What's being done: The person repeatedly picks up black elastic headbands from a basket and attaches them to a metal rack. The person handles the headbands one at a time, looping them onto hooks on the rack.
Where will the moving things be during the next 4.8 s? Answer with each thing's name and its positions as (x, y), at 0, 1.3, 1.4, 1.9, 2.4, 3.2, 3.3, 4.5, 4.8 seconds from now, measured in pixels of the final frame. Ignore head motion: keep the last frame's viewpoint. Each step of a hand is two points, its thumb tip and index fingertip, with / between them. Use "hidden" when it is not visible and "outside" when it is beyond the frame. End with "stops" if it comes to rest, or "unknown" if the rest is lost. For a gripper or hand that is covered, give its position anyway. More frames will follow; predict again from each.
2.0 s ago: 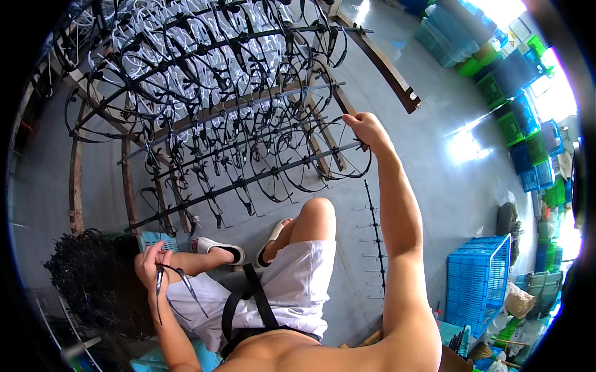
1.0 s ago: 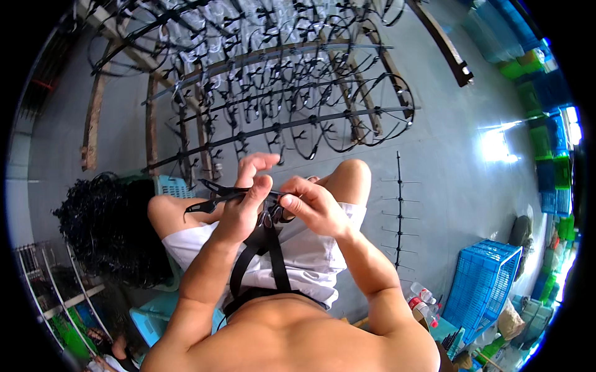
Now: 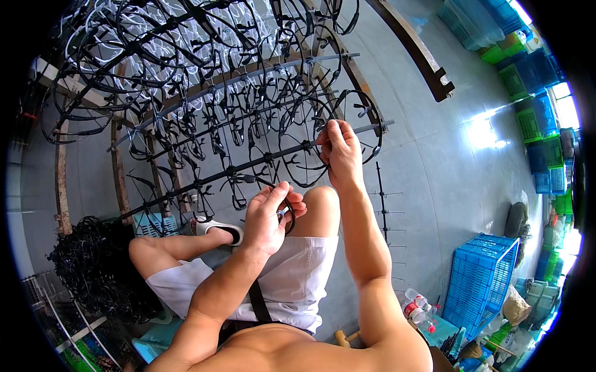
black plastic headband: (270, 193) (259, 196) (260, 199) (273, 147) (271, 150) (271, 154) (271, 152) hidden hidden
left hand: (282, 182)/(290, 191) (268, 182)/(290, 185) (262, 183)/(290, 184) (241, 199)/(255, 215) (243, 198)/(251, 207) (241, 194)/(251, 203) (239, 192)/(249, 201) (112, 245)/(108, 242) (105, 247)/(102, 243)
right hand: (333, 121)/(324, 125) (294, 214)/(300, 196) (286, 216)/(286, 209) (295, 136)/(298, 136) (290, 129)/(289, 130) (296, 144)/(291, 140) (299, 156)/(295, 149) (182, 252)/(174, 241) (145, 268)/(142, 259)

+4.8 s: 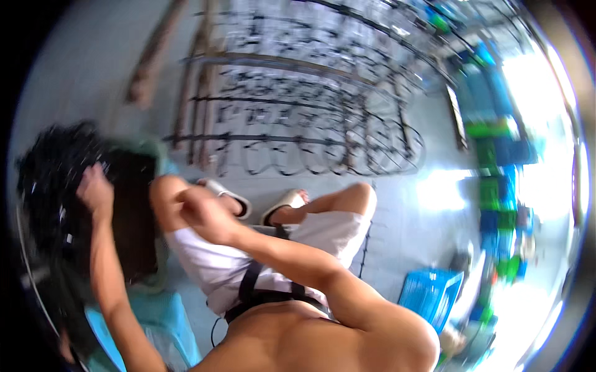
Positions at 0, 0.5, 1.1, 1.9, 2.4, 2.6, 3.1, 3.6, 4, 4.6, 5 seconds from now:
bunch of black plastic headbands: hidden (103, 205) (121, 238) (147, 178) (195, 218) (240, 216) (276, 211) (284, 234) (255, 205) (255, 190) (258, 188)
black plastic headband: hidden hidden hidden hidden hidden hidden hidden (338, 223) (399, 163) (354, 141) (345, 142)
left hand: (97, 175)/(96, 167) (120, 209)/(99, 188) (101, 234)/(116, 206) (128, 215)/(117, 216) (192, 214)/(210, 183) (230, 208)/(252, 183) (283, 218)/(293, 203) (296, 264)/(304, 247) (312, 200)/(302, 194) (304, 182)/(301, 180) (306, 181)/(304, 179)
right hand: (175, 213)/(174, 201) (106, 187)/(111, 191) (118, 218)/(118, 226) (156, 144)/(155, 159) (217, 219)/(211, 199) (262, 228)/(259, 207) (308, 202)/(301, 208) (358, 212)/(351, 214) (411, 191)/(400, 180) (363, 150)/(354, 144) (356, 142)/(345, 137)

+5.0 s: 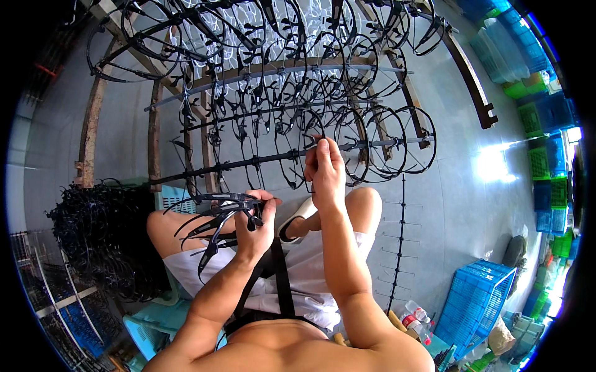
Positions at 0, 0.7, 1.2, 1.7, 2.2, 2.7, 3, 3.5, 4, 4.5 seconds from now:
bunch of black plastic headbands: (216, 219) (218, 206) (214, 203) (219, 219) (212, 225) (224, 234) (225, 266) (181, 220) (185, 213) (185, 206)
black plastic headband: (315, 144) (312, 151) (311, 150) (301, 150) (301, 150) (301, 150) (301, 150) hidden hidden hidden
black plastic headband: hidden hidden hidden hidden hidden hidden (237, 248) (268, 164) (259, 157) (258, 163)
left hand: (272, 201)/(270, 199) (271, 188)/(268, 185) (270, 188)/(268, 184) (246, 212)/(258, 188) (245, 224)/(248, 213) (267, 251)/(259, 229) (268, 298)/(269, 285) (229, 209)/(221, 193) (228, 198)/(229, 193) (228, 190)/(229, 186)
right hand: (326, 141)/(314, 138) (309, 188)/(317, 166) (311, 185)/(320, 168) (264, 228)/(263, 217) (259, 231)/(266, 231) (265, 231)/(264, 229) (256, 251)/(260, 250) (290, 156)/(286, 150) (287, 152)/(277, 148) (275, 185)/(284, 166)

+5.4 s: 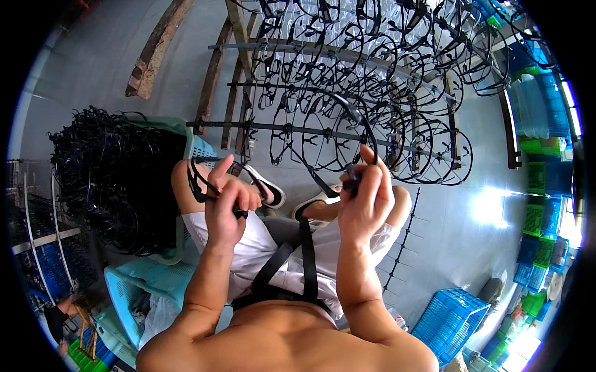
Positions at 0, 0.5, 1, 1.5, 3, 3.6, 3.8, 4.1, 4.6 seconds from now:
bunch of black plastic headbands: (210, 181) (209, 168) (211, 149) (211, 151) hidden hidden hidden hidden hidden
black plastic headband: (340, 144) (312, 118) (307, 133) (299, 129) (299, 129) (299, 129) (299, 129) (299, 129) hidden
black plastic headband: hidden hidden hidden hidden (270, 122) (272, 120) (268, 119) (265, 120) (286, 132)
black plastic headband: hidden hidden hidden hidden (196, 176) (193, 177) (191, 177) (192, 174) (181, 167)
left hand: (236, 181)/(234, 156) (256, 159)/(258, 157) (255, 141)/(259, 139) (249, 147)/(255, 141) (253, 150)/(249, 143) (249, 145)/(251, 141) (248, 145)/(250, 141) (246, 146)/(247, 143) (200, 139)/(195, 112)
right hand: (366, 166)/(359, 151) (316, 111)/(308, 107) (301, 159)/(305, 144) (291, 166)/(311, 147) (270, 137)/(267, 129) (260, 153)/(262, 136) (258, 149)/(261, 132) (256, 153)/(258, 136) (447, 195)/(448, 189)

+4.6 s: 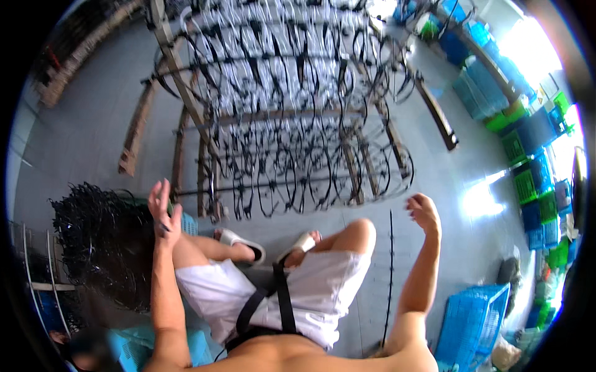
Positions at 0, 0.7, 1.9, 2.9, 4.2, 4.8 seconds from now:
black metal rod with wire hooks: (291, 181) (282, 97) hidden hidden hidden hidden
black metal rod with wire hooks: (392, 275) (392, 275) (392, 275) (401, 271) (278, 185) (283, 177)
black plastic headband: (164, 228) (70, 220) (188, 285) (240, 259) (173, 215) (179, 205)
left hand: (177, 205)/(169, 184) (68, 126)/(54, 97) (209, 260)/(210, 260) (272, 247)/(279, 234) (183, 192)/(189, 189) (195, 181)/(197, 190)
right hand: (407, 206)/(407, 201) (492, 161)/(495, 150) (413, 302)/(413, 304) (403, 329)/(405, 330) (372, 180)/(374, 170) (354, 236)/(359, 223)

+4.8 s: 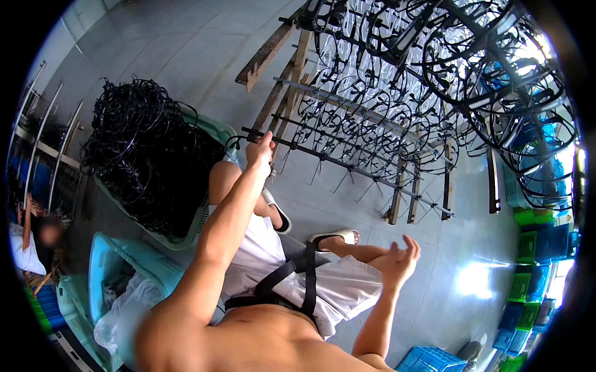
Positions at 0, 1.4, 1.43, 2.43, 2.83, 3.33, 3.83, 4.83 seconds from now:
black plastic headband: (242, 147) (382, 212) (383, 195) (286, 129) (285, 133) (281, 138) (279, 152) (281, 157)
left hand: (270, 132)/(268, 142) (277, 157)/(283, 148) (257, 139)/(264, 135) (294, 108)/(308, 122) (295, 110)/(304, 126) (294, 114)/(302, 127) (273, 181)/(276, 163) (282, 177)/(279, 162)
right hand: (395, 247)/(405, 237) (378, 238)/(351, 230) (384, 225)/(354, 216) (297, 129)/(286, 129) (291, 138)/(280, 138) (292, 141)/(280, 145) (293, 145)/(280, 149) (296, 170)/(298, 159)

